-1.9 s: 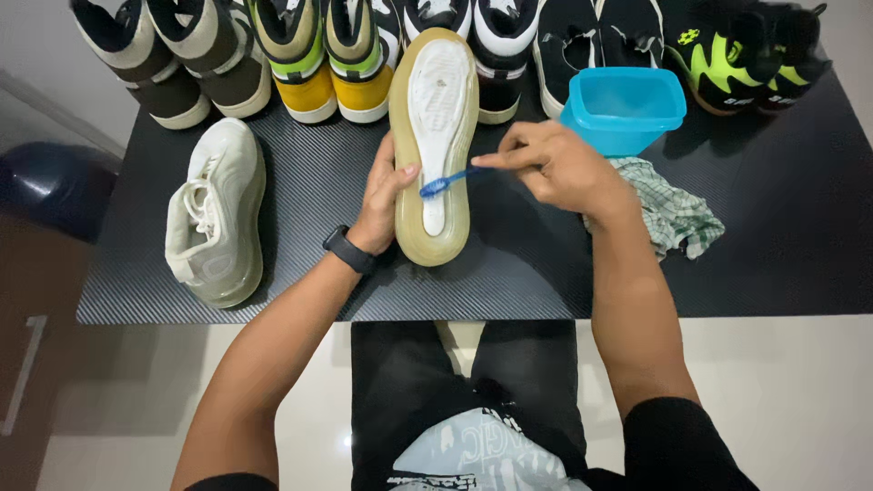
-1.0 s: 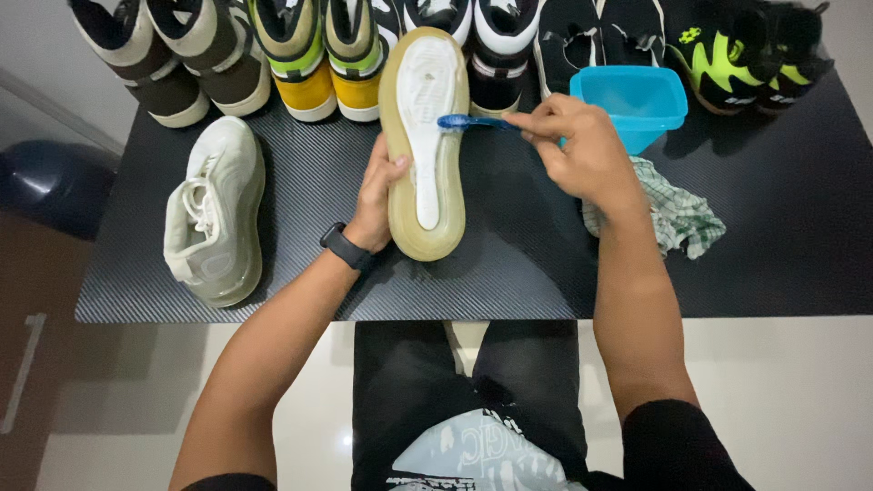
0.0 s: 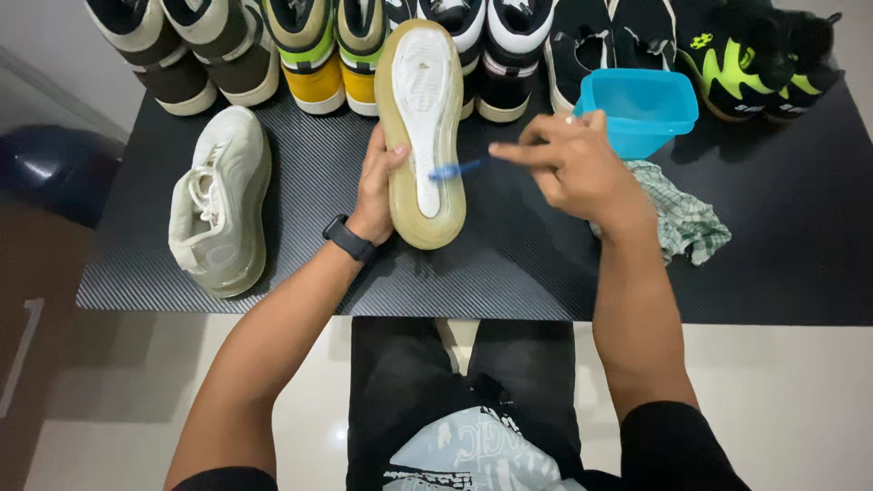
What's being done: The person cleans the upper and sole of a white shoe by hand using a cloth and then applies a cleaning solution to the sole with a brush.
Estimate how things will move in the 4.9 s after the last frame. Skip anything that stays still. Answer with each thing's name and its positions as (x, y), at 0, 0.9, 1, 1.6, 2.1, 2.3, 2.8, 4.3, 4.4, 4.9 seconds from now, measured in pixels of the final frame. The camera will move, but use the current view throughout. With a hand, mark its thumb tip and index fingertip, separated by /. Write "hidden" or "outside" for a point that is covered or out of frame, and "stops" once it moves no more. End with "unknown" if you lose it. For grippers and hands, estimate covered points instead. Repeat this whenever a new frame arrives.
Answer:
white sneaker with tan-rimmed sole: (423, 135) (438, 137) (445, 142) (452, 147) (465, 142) (471, 142) (451, 145) (441, 142) stops
blue toothbrush: (488, 160) (483, 118) (483, 111) (521, 81) (532, 68) (535, 65) (524, 78) (496, 128) (497, 134) (510, 128)
left hand: (402, 147)/(400, 101) (414, 153)/(410, 101) (426, 164)/(415, 105) (430, 174)/(428, 118) (440, 173)/(453, 125) (447, 155)/(463, 112) (433, 155)/(441, 118) (423, 147)/(440, 117) (418, 145)/(437, 119) (417, 141)/(434, 115)
right hand: (537, 156)/(498, 160) (518, 129)/(485, 114) (515, 130)/(487, 111) (539, 106)/(528, 75) (557, 104)/(542, 65) (558, 102)/(546, 61) (549, 104)/(532, 73) (523, 136)/(500, 125) (528, 139)/(502, 131) (537, 137)/(514, 126)

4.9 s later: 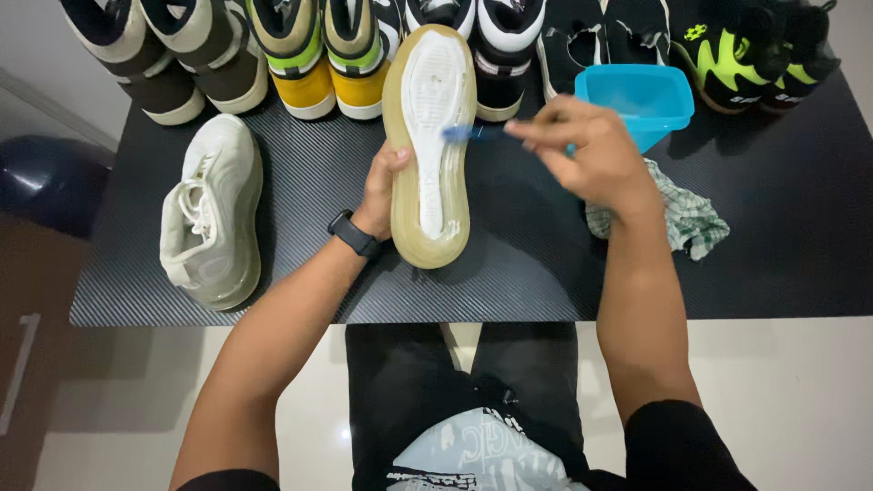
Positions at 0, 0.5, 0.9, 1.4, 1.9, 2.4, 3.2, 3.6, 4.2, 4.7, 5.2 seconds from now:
white sneaker with tan-rimmed sole: (430, 146) (431, 147) (435, 148) (446, 153) (452, 158) (450, 157) (436, 150) (444, 152) (439, 150) stops
blue toothbrush: (503, 132) (512, 116) (516, 115) (516, 83) (504, 90) (492, 116) (482, 175) (484, 190) (502, 166) (482, 185) (492, 129)
left hand: (409, 148)/(427, 121) (408, 156)/(426, 119) (412, 160)/(429, 127) (426, 169)/(436, 132) (435, 173)/(441, 133) (438, 162)/(444, 141) (415, 148)/(428, 127) (424, 156)/(436, 132) (420, 151)/(433, 127) (421, 152)/(437, 127) (413, 151)/(428, 133)
right hand: (532, 140)/(508, 131) (536, 132)/(517, 111) (542, 127)/(523, 108) (539, 108)/(525, 80) (529, 115)/(513, 86) (523, 121)/(499, 107) (517, 166)/(489, 172) (519, 174)/(487, 181) (536, 145)/(506, 154) (516, 177)/(491, 184) (520, 136)/(499, 124)

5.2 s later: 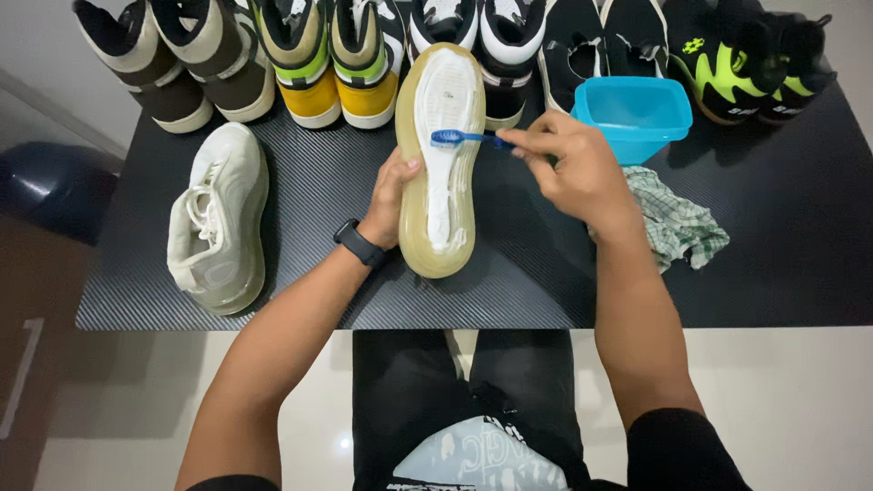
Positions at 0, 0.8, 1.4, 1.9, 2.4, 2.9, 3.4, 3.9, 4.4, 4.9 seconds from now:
white sneaker with tan-rimmed sole: (439, 160) (453, 168) (439, 162) (430, 157) (439, 160) (456, 173) (457, 169) (436, 162) (441, 162) (449, 167)
blue toothbrush: (494, 139) (521, 92) (517, 100) (511, 117) (524, 90) (518, 92) (507, 102) (502, 106) (506, 117) (514, 90)
left hand: (417, 160)/(431, 142) (427, 183)/(444, 152) (418, 168)/(441, 147) (408, 155)/(431, 134) (416, 168)/(436, 133) (436, 186)/(450, 157) (437, 176)/(450, 155) (415, 162)/(440, 141) (417, 169)/(434, 137) (425, 179)/(444, 148)
right hand: (521, 146)/(501, 134) (549, 117)/(531, 87) (543, 126)/(525, 113) (549, 127)/(515, 113) (553, 115)/(532, 87) (553, 126)/(525, 89) (549, 123)/(512, 100) (538, 126)/(507, 103) (532, 132)/(507, 107) (539, 116)/(527, 86)

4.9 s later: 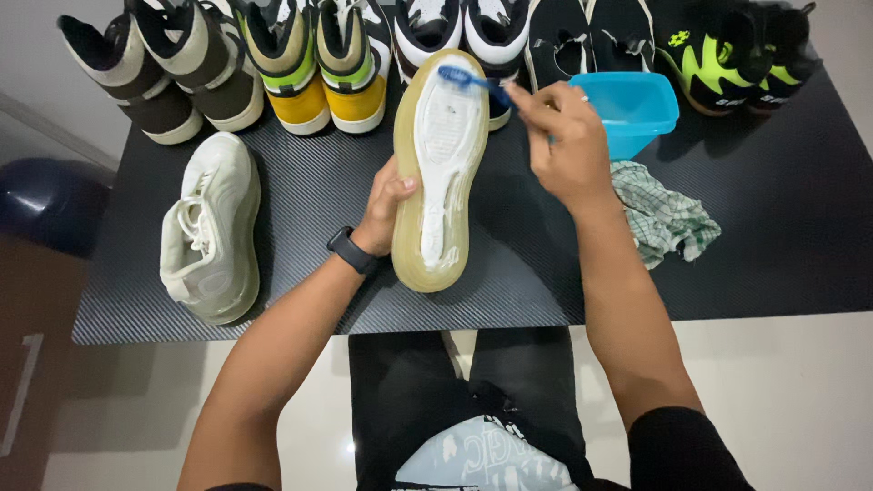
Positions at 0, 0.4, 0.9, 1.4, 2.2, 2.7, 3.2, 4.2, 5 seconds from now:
white sneaker with tan-rimmed sole: (436, 169) (434, 170) (424, 163) (420, 163) (428, 163) (421, 159) (436, 166) (405, 146) (421, 158)
blue toothbrush: (498, 90) (486, 129) (483, 133) (466, 179) (485, 176) (461, 176) (484, 97) (480, 131) (480, 105)
left hand: (413, 182)/(431, 151) (409, 179)/(430, 153) (402, 161)/(425, 137) (398, 155)/(418, 136) (406, 170)/(425, 140) (387, 153)/(419, 131) (419, 183)/(426, 155) (386, 144)/(399, 124) (403, 161)/(416, 135)
right hand: (524, 115)/(511, 86) (520, 132)/(488, 122) (518, 134)/(484, 130) (504, 164)/(467, 173) (551, 154)/(486, 172) (518, 152)/(462, 169) (542, 113)/(485, 87) (525, 134)/(478, 128) (507, 129)/(486, 104)

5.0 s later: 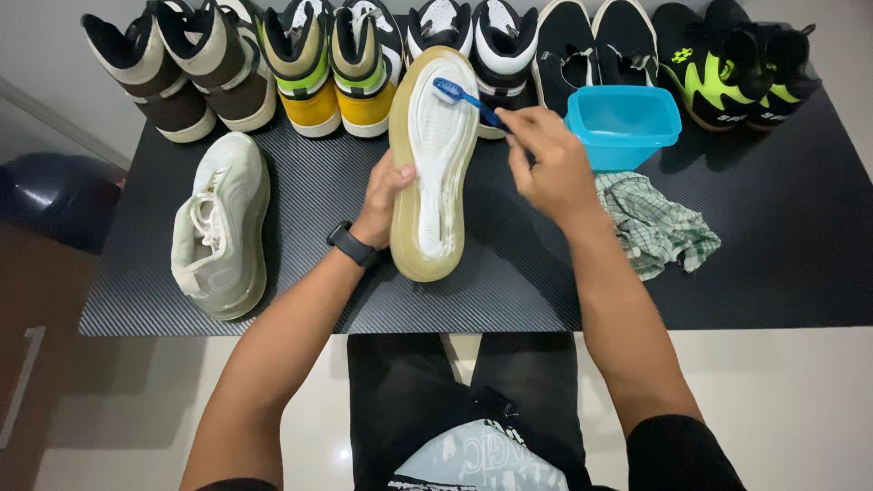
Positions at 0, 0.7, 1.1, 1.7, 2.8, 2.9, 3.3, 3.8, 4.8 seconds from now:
white sneaker with tan-rimmed sole: (431, 164) (440, 170) (447, 175) (444, 173) (427, 163) stops
blue toothbrush: (490, 115) (504, 100) (504, 104) (490, 125) (472, 180) (475, 162) (470, 213) (482, 182) (513, 135)
left hand: (414, 165)/(426, 141) (428, 171)/(435, 156) (439, 179)/(439, 163) (433, 172)/(437, 161) (406, 156)/(419, 143) (406, 156)/(423, 143) (414, 163)/(426, 151) (414, 161)/(425, 152) (411, 171)/(428, 147)
right hand: (514, 138)/(495, 113) (530, 124)/(511, 99) (531, 125)/(511, 98) (515, 133)/(489, 117) (502, 181)/(472, 176) (509, 167)/(478, 164) (506, 200)/(472, 206) (517, 175)/(484, 175) (540, 132)/(511, 128)

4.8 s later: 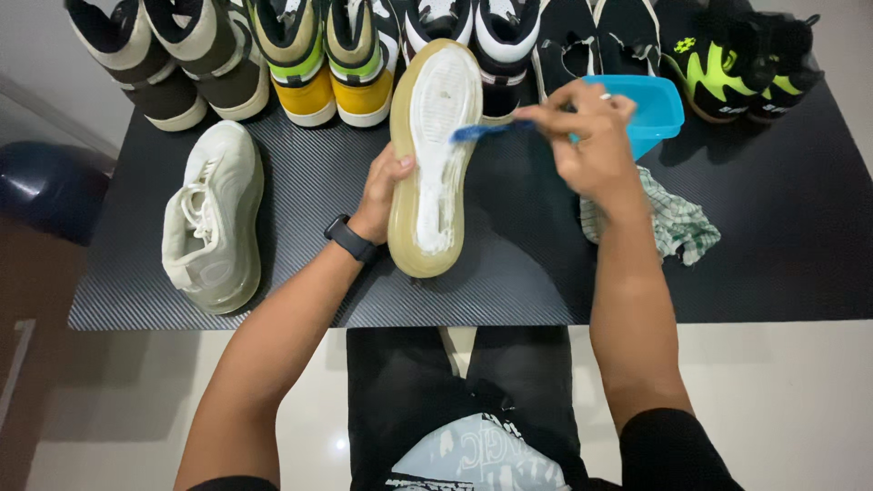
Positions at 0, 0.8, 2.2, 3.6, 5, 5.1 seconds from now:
blue toothbrush: (516, 125) (505, 103) (520, 92) (508, 96) (508, 113) (503, 111)
left hand: (410, 162)/(427, 138) (426, 174)/(441, 149) (417, 169)/(432, 149) (419, 167)/(437, 147) (418, 169)/(430, 151) (424, 164)/(436, 148)
right hand: (543, 123)/(514, 118) (530, 122)/(508, 100) (539, 107)/(525, 91) (535, 117)/(517, 93) (535, 128)/(510, 109) (532, 132)/(508, 111)

